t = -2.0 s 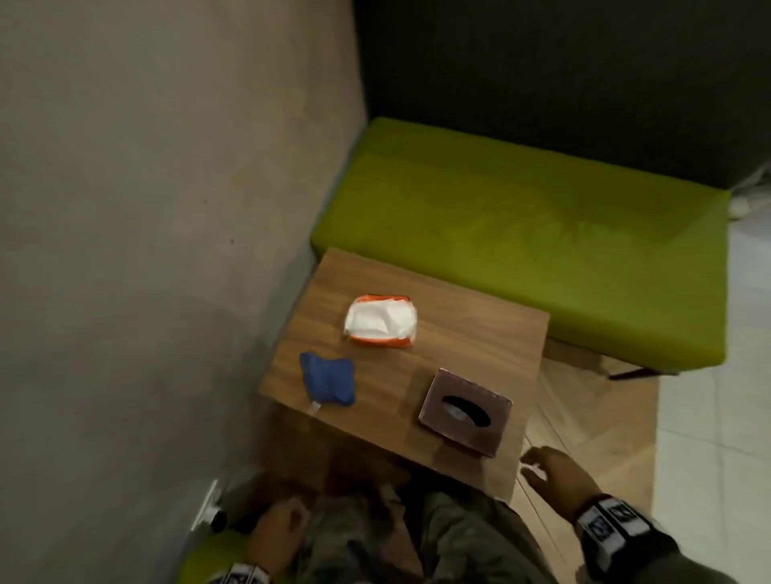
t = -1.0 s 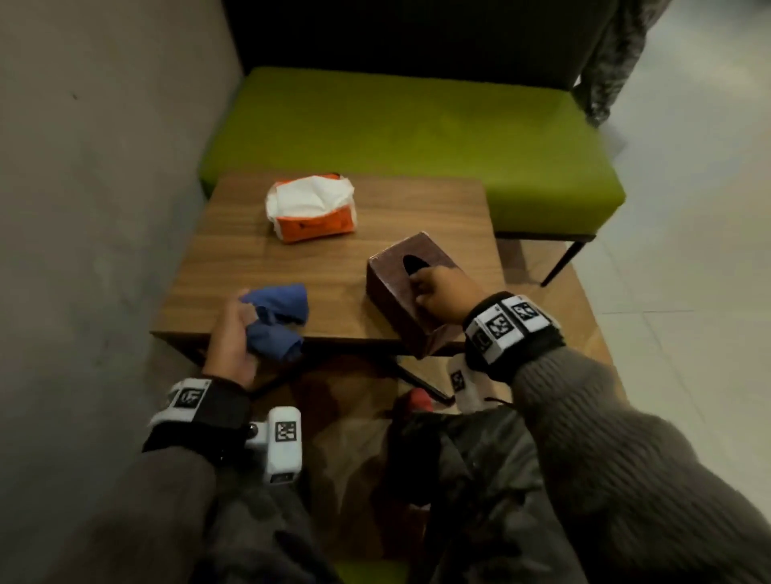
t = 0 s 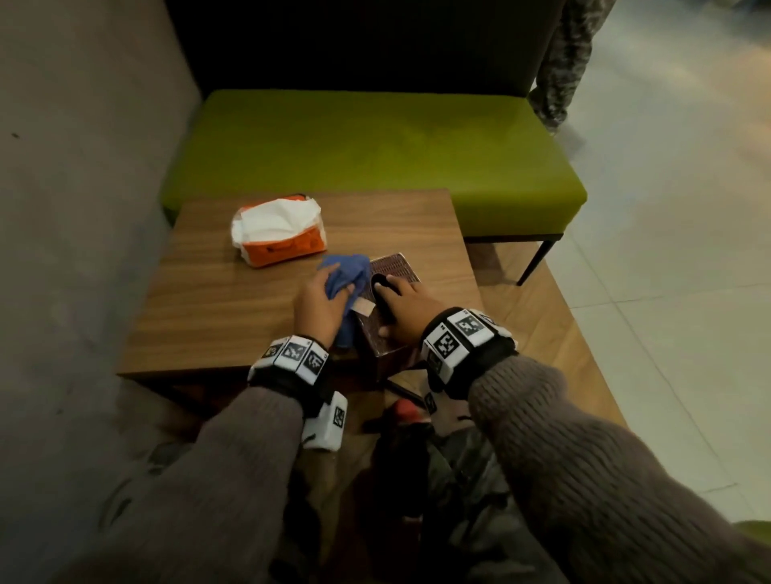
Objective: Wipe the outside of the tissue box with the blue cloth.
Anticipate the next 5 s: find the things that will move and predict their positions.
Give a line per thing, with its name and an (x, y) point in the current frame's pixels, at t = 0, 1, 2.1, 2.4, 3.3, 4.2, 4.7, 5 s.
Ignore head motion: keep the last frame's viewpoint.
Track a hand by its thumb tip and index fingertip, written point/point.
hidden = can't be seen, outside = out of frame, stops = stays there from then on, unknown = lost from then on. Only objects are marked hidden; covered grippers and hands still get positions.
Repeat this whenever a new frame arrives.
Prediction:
blue cloth: (348, 283) (350, 356) (331, 307) (336, 262) (311, 271) (297, 279) (298, 274) (305, 325)
brown woven tissue box: (388, 303) (374, 300) (369, 304) (371, 306) (362, 298) (354, 304) stops
left hand: (345, 287)/(340, 277) (349, 370)/(349, 358) (335, 314)/(337, 299) (336, 272)/(331, 277) (301, 283)/(308, 272) (299, 290)/(294, 285) (302, 281)/(301, 281) (310, 325)/(308, 331)
right hand: (380, 331)/(379, 279) (370, 326)/(375, 263) (349, 327)/(376, 266) (350, 326)/(378, 268) (319, 308)/(337, 266) (339, 322)/(340, 270) stops

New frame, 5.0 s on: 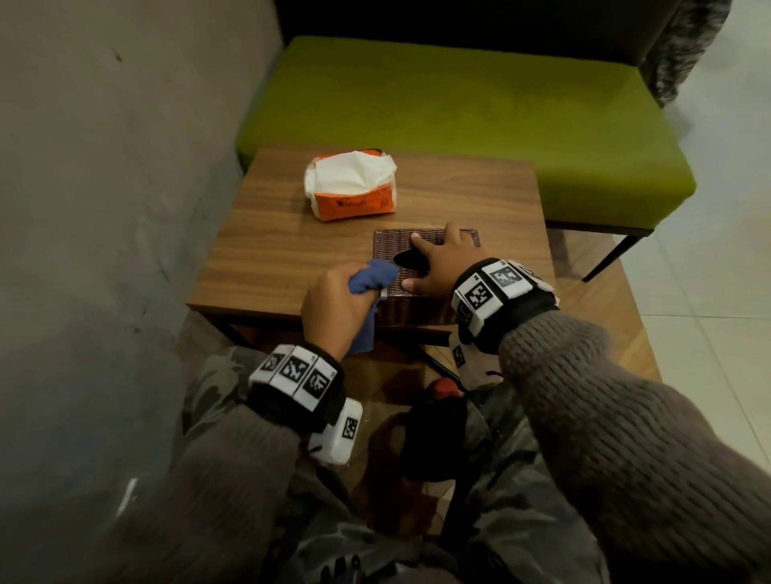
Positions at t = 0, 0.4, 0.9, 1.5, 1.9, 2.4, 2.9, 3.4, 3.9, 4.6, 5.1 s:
blue cloth: (372, 283) (359, 250) (368, 264) (369, 288) (369, 255) (354, 276) (361, 288) (362, 286) (355, 254) (400, 298) (387, 306)
brown woven tissue box: (422, 271) (410, 278) (412, 293) (411, 289) (411, 285) (414, 289) (420, 287) (421, 284) (416, 288) (421, 281) (418, 293)
left hand: (377, 284)/(374, 290) (358, 256)/(366, 247) (374, 272)/(371, 273) (377, 296)/(374, 297) (377, 265)/(375, 258) (355, 286)/(356, 272) (372, 296)/(359, 299) (375, 292)/(360, 293) (366, 260)/(352, 259) (398, 322)/(410, 293) (378, 326)/(392, 300)
right hand: (402, 284)/(416, 233) (409, 298)/(434, 261) (385, 299)/(392, 242) (402, 311)/(397, 242) (398, 304)/(402, 238) (396, 285)/(437, 246) (396, 293)/(398, 248) (395, 288)/(401, 245) (404, 313)/(432, 252) (413, 324)/(427, 254) (423, 336)/(423, 263)

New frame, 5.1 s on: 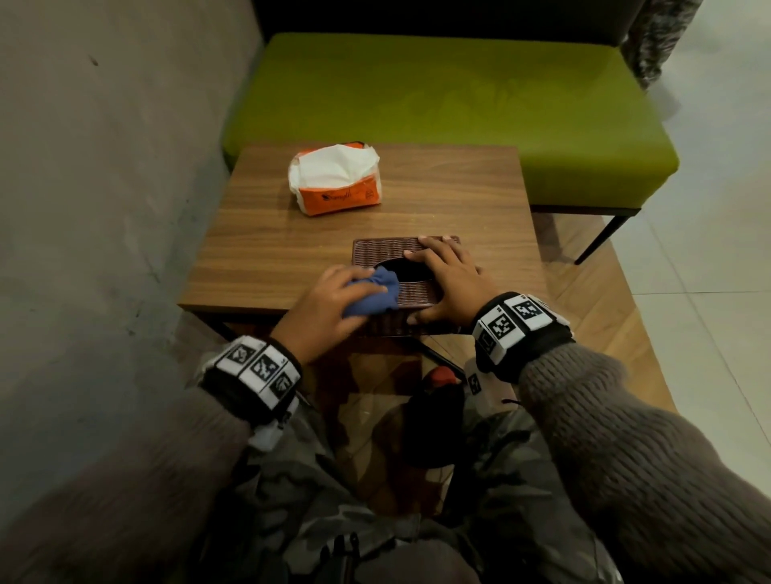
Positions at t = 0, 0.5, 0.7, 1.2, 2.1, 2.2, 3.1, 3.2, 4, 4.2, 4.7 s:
blue cloth: (375, 294) (369, 280) (372, 292) (381, 265) (381, 280) (378, 284) (378, 222) (403, 236) (359, 222) (326, 237) (352, 282)
brown woven tissue box: (405, 279) (407, 264) (402, 256) (391, 267) (369, 260) (368, 261) (382, 268) (371, 265) (373, 270) (372, 269) (371, 262)
left hand: (366, 313)/(379, 288) (365, 300)/(370, 268) (368, 319)/(373, 283) (382, 283)/(387, 252) (382, 297)/(382, 263) (374, 302)/(379, 268) (387, 235)/(380, 210) (410, 249)/(408, 222) (367, 236)/(363, 208) (338, 244)/(327, 232) (347, 297)/(356, 264)
right hand: (412, 321)/(408, 250) (435, 272)/(435, 228) (406, 274)/(439, 247) (415, 270)/(428, 235) (382, 311)/(432, 237) (384, 317)/(427, 235) (381, 316)/(458, 239) (381, 316)/(449, 241) (367, 321)/(417, 259) (367, 318)/(416, 258) (369, 314)/(426, 260)

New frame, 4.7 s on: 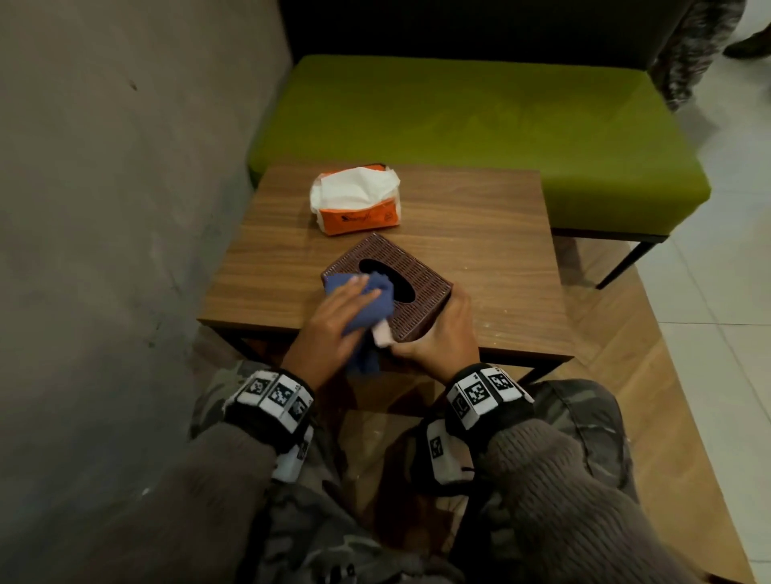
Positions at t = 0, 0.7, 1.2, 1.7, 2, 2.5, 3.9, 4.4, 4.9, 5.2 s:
blue cloth: (367, 307) (335, 284) (355, 361) (237, 322) (243, 315) (409, 320) (404, 330) (421, 299) (327, 324) (411, 302)
brown woven tissue box: (387, 287) (397, 280) (397, 263) (392, 314) (395, 323) (383, 282) (399, 281) (385, 296) (400, 326) (381, 329)
left hand: (362, 323)/(372, 289) (324, 252)/(325, 252) (380, 287)/(363, 283) (354, 361)/(362, 268) (359, 357)/(383, 264) (436, 354)/(438, 306) (422, 355)/(421, 308) (434, 318)/(436, 274) (326, 274)/(330, 267) (434, 315)/(435, 287)
right hand: (383, 340)/(443, 287) (386, 326)/(451, 286) (381, 332)/(461, 285) (398, 371)/(451, 244) (399, 371)/(433, 283) (399, 348)/(457, 284) (401, 353)/(467, 282) (402, 350)/(451, 275) (410, 378)/(453, 292) (394, 373)/(427, 294)

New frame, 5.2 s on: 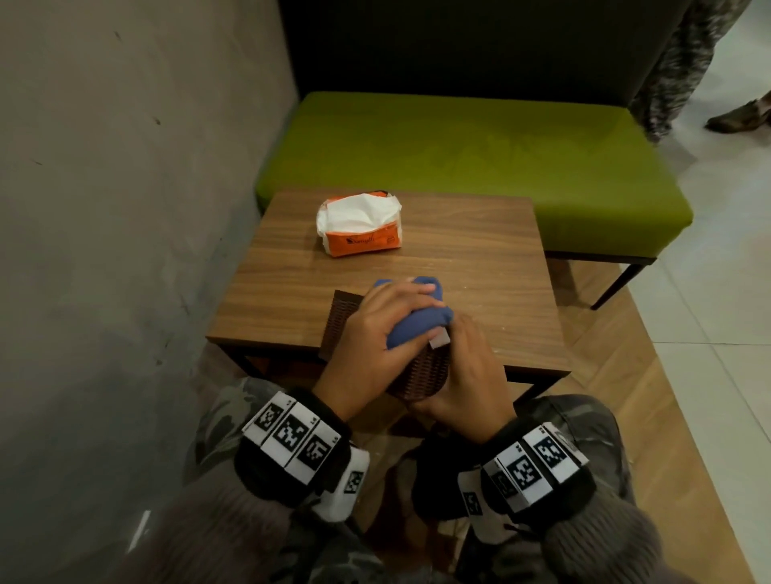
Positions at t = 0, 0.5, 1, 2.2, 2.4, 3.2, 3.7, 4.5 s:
blue cloth: (417, 315) (407, 304) (386, 292) (348, 390) (355, 393) (399, 320) (379, 300) (435, 357)
brown woven tissue box: (388, 342) (394, 342) (401, 344) (434, 332) (420, 328) (429, 340) (410, 345) (415, 330)
left hand: (438, 327)/(438, 301) (424, 311)/(425, 295) (406, 300)/(408, 285) (393, 373)/(382, 268) (408, 371)/(404, 265) (418, 321)/(397, 283) (404, 303)/(377, 276) (456, 381)/(457, 340)
right hand: (401, 383)/(430, 309) (401, 381)/(435, 306) (406, 380)/(437, 302) (464, 389)/(491, 295) (420, 395)/(472, 279) (408, 385)/(455, 307) (398, 393)/(445, 319) (421, 385)/(463, 318)

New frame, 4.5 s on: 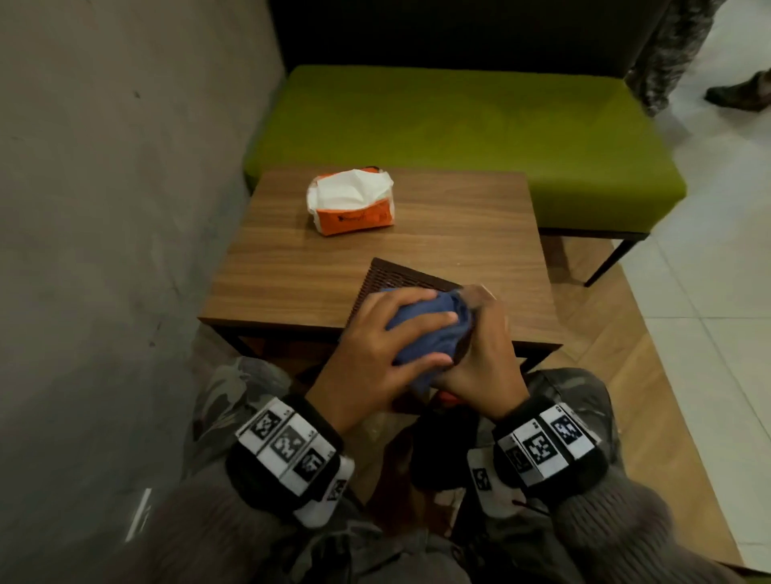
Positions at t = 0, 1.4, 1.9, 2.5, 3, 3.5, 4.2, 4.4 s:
blue cloth: (428, 329) (395, 305) (435, 292) (435, 286) (410, 293) (316, 380) (324, 381) (347, 307)
brown woven tissue box: (407, 303) (444, 303) (442, 324) (436, 329) (428, 332) (445, 296) (407, 324) (426, 306)
left hand: (448, 352)/(449, 312) (406, 296)/(395, 275) (454, 290)/(452, 270) (455, 293)/(460, 278) (431, 292)/(437, 278) (362, 378)/(352, 251) (388, 366)/(429, 267) (381, 280)/(336, 191)
right hand: (414, 358)/(456, 291) (427, 360)/(484, 286) (425, 361)/(472, 291) (426, 360)/(467, 291) (421, 368)/(457, 291) (454, 358)/(486, 262) (408, 376)/(445, 270) (428, 364)/(479, 275)

